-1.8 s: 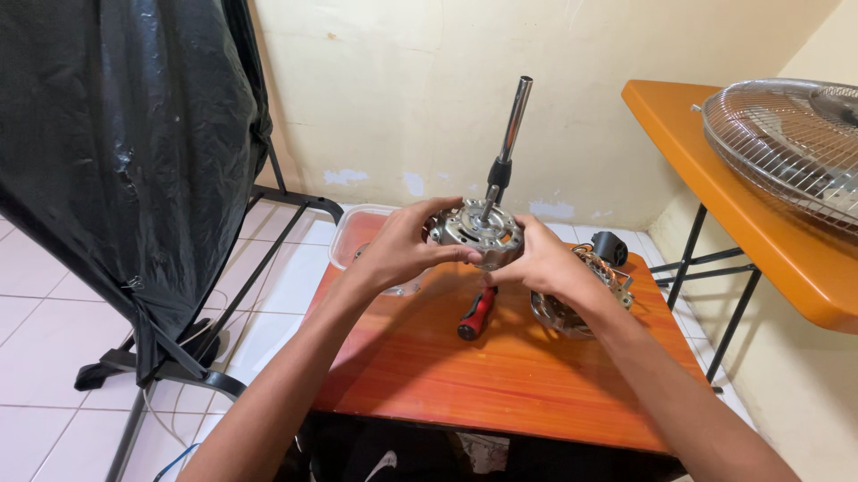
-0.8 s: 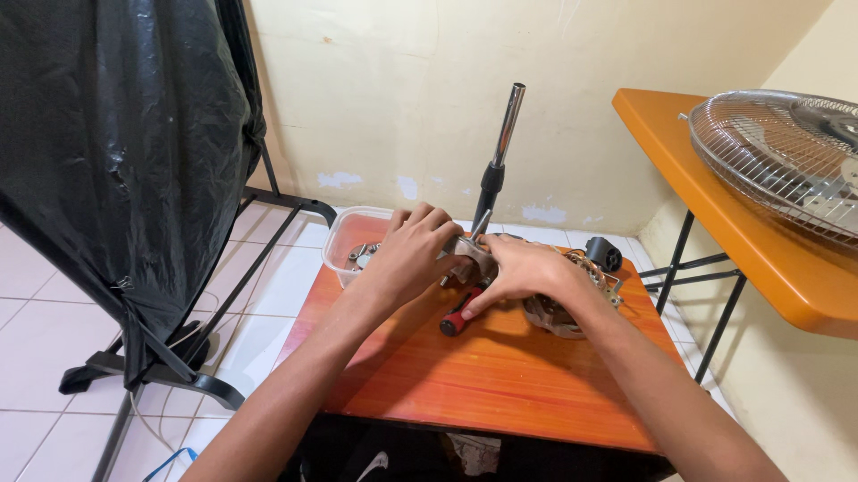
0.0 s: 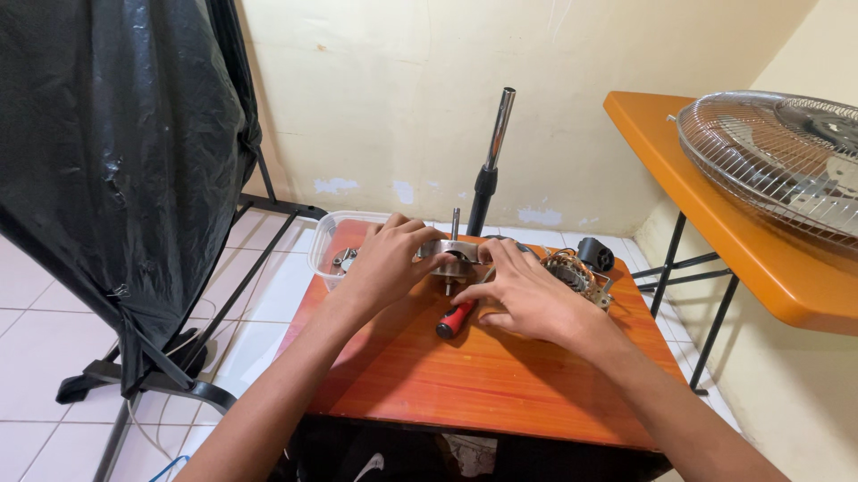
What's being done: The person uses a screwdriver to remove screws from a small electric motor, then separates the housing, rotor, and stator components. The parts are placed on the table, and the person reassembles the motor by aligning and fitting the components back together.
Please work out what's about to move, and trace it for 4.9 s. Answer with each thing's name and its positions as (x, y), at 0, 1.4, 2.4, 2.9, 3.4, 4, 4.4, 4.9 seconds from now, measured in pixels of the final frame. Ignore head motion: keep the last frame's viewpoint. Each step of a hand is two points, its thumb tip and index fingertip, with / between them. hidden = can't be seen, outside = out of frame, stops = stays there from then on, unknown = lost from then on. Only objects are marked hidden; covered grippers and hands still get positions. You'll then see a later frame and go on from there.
red and black screwdriver: (459, 315) (495, 240) (561, 222) (507, 269) (475, 260) (476, 258) (477, 259) (470, 264)
stator with copper windings: (570, 278) (570, 278) (570, 278) (570, 278) (570, 278) (560, 277) (565, 285) (559, 259)
silver motor end cover: (546, 321) (546, 321) (546, 321) (546, 321) (546, 321) (547, 305) (550, 309) (538, 286)
left hand: (447, 258)/(438, 241) (449, 273)/(448, 222) (504, 276)/(496, 264) (507, 269)/(516, 249) (479, 262)/(498, 241) (483, 262)/(494, 247) (484, 262)/(497, 247) (478, 272)/(495, 257)
right hand: (482, 327)/(452, 299) (500, 256)/(492, 237) (541, 250)/(534, 211) (530, 272)/(522, 234) (545, 358)/(536, 258) (551, 329)/(537, 271) (547, 334)/(540, 272) (547, 268)/(566, 241)

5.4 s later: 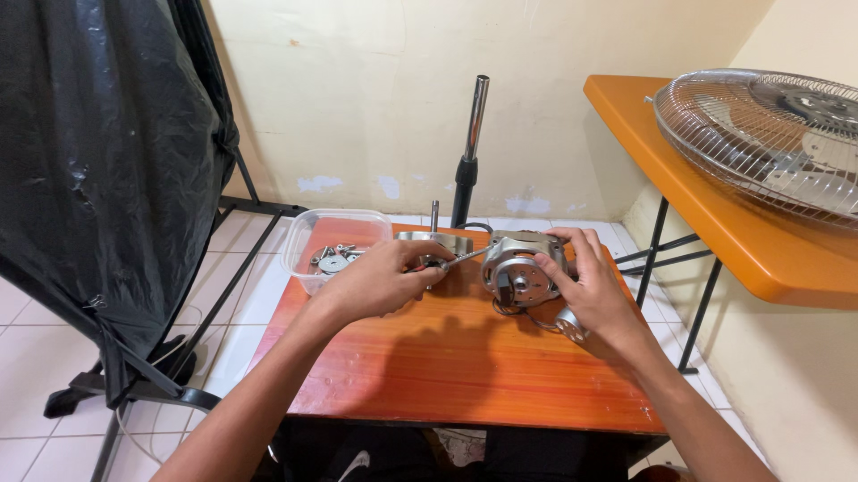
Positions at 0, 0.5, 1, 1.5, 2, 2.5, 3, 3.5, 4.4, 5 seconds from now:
red and black screwdriver: (436, 265) (439, 270) (448, 289) (445, 273) (461, 257) (477, 258) (487, 278) (481, 284) (461, 289) (434, 305)
stator with copper windings: (527, 245) (533, 248) (540, 250) (537, 249) (532, 246) (543, 251) (542, 242) (541, 256) stops
silver motor end cover: (519, 274) (522, 277) (525, 281) (526, 281) (524, 281) (527, 282) (538, 292) (530, 300) (505, 322) (493, 303)
left hand: (437, 272)/(447, 262) (454, 274)/(461, 262) (470, 268)/(480, 272) (461, 276)/(464, 268) (482, 271)/(483, 249) (510, 282)/(498, 240) (512, 298)/(504, 256) (512, 316)/(507, 272) (461, 321)/(482, 304) (459, 333)/(452, 295)
right hand: (536, 257)/(545, 235) (531, 265)/(554, 248) (531, 272)/(555, 255) (532, 272)/(528, 244) (534, 277)/(523, 252) (536, 251)/(527, 235) (541, 233)/(538, 223) (554, 243)/(543, 227) (544, 275)/(555, 231) (540, 279)/(556, 239)

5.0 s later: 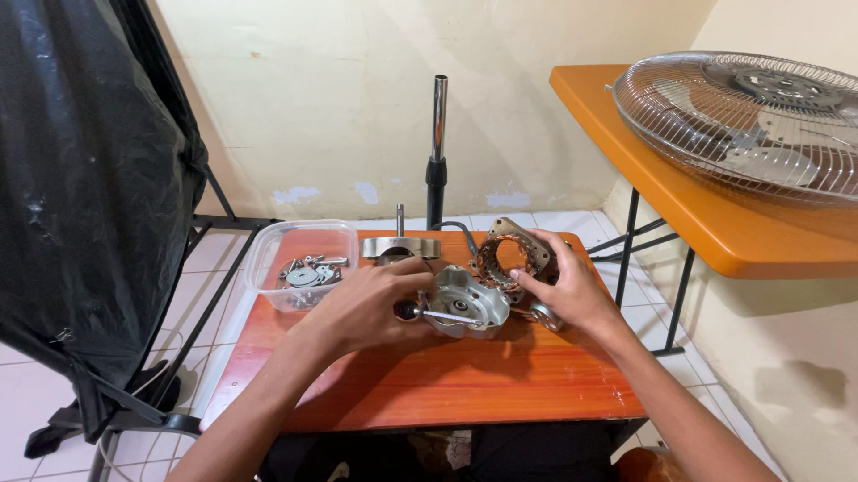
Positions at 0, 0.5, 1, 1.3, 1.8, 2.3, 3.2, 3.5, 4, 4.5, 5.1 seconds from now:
red and black screwdriver: (409, 309) (407, 282) (398, 277) (397, 290) (391, 283) (402, 297) (401, 304) (402, 317) (398, 307) (411, 275) (522, 265)
stator with copper windings: (513, 257) (512, 254) (500, 257) (503, 252) (507, 235) (502, 246) (510, 256) (515, 259) (516, 261) (521, 252) (521, 252)
silver motor end cover: (464, 303) (455, 280) (446, 297) (446, 302) (441, 265) (453, 286) (455, 297) (459, 308) (455, 314) (456, 296) (456, 296)
black fan neck bracket with linked small motor: (546, 312) (546, 312) (546, 312) (546, 312) (546, 312) (546, 312) (546, 312) (546, 312) (566, 266) (569, 272) (569, 281)
left hand: (435, 335)/(427, 298) (433, 296)/(423, 273) (421, 274)/(409, 281) (435, 328)/(416, 294) (421, 290)/(415, 271) (424, 304)/(422, 289) (425, 311)/(419, 299) (427, 338)/(430, 306) (411, 325)/(435, 290) (431, 279)/(442, 253) (522, 286)/(510, 266)
right hand: (515, 276)/(529, 236) (519, 281)/(526, 234) (513, 285)/(518, 233) (518, 276)/(526, 226) (528, 258)/(540, 208) (518, 271)/(530, 219) (531, 254)/(538, 233) (537, 256)/(545, 242) (535, 257)/(547, 244) (556, 249)/(555, 249) (571, 251)/(557, 246)

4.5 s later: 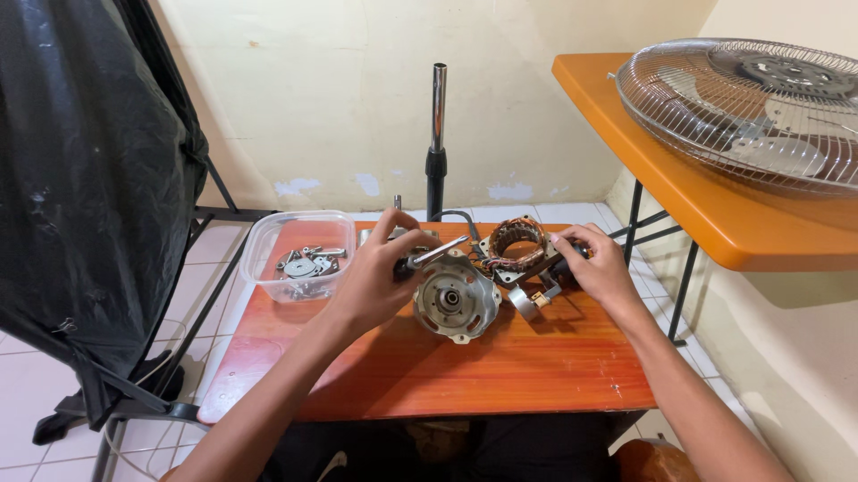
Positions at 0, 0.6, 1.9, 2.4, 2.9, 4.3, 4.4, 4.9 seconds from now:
red and black screwdriver: (408, 266) (520, 256) (516, 260) (518, 258) (515, 259) (458, 228) (465, 231) (517, 247)
black fan neck bracket with linked small motor: (568, 261) (569, 271) (574, 286) (574, 286) (575, 293) (581, 270) (589, 263) (583, 263)
left hand: (428, 271)/(439, 244) (521, 276)/(508, 257) (512, 271)/(508, 245) (521, 268)/(508, 248) (521, 267)/(506, 250) (472, 229)/(458, 204) (475, 239)/(464, 212) (546, 270)/(534, 240)
right hand: (555, 239)/(554, 239) (571, 241)/(557, 236) (603, 223)/(557, 244) (601, 224)/(560, 241) (599, 226)/(562, 246) (567, 281)/(583, 245) (576, 275)/(593, 238) (566, 277)/(592, 238)

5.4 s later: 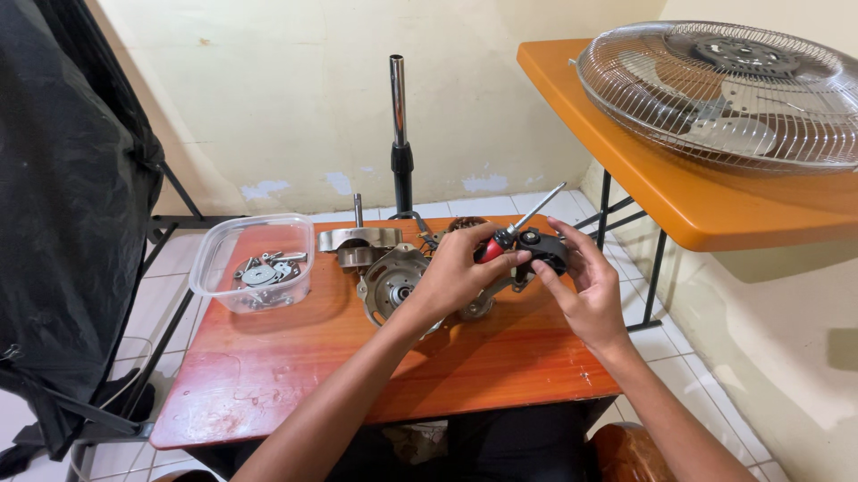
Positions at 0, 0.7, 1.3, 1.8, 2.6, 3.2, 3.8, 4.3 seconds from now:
red and black screwdriver: (499, 242) (455, 210) (427, 203) (363, 220) (361, 259) (360, 254) (417, 251) (390, 236)
silver motor end cover: (399, 288) (399, 288) (399, 288) (399, 288) (396, 302) (458, 262) (452, 265) (437, 261)
black fan neck bracket with linked small motor: (539, 253) (562, 254) (570, 276) (541, 283) (569, 297) stops
left hand: (527, 258)/(502, 260) (474, 213)/(475, 207) (446, 207)/(439, 214) (385, 234)/(376, 227) (381, 269)/(373, 270) (383, 264)/(381, 260) (441, 262)/(427, 248) (421, 242)/(416, 234)
right hand: (538, 268)/(551, 224) (559, 250)/(565, 233) (554, 272)/(567, 249) (521, 270)/(520, 261) (419, 352)/(424, 306) (482, 257)/(472, 270) (484, 255)/(467, 257) (474, 252)/(462, 227)

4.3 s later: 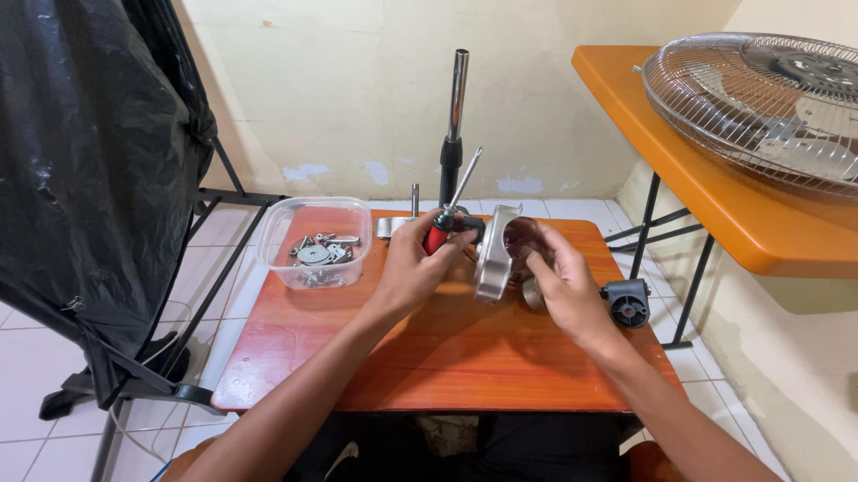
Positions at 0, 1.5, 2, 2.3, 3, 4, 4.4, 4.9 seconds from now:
red and black screwdriver: (441, 225) (436, 226) (422, 256) (421, 271) (404, 249) (362, 225) (387, 230) (390, 257)
silver motor end cover: (497, 253) (485, 266) (473, 285) (471, 299) (449, 312) stops
left hand: (473, 233)/(467, 225) (463, 245)/(466, 229) (441, 277)/(437, 254) (422, 295)/(429, 266) (426, 260)/(419, 261) (367, 228)/(353, 204) (378, 207)/(379, 207) (392, 215)/(372, 206)
right hand: (524, 249)/(512, 223) (513, 231)/(492, 212) (491, 253)/(479, 236) (485, 266)/(472, 249) (544, 241)/(521, 222) (379, 267)/(371, 213) (407, 263)/(397, 220) (407, 268)/(408, 254)

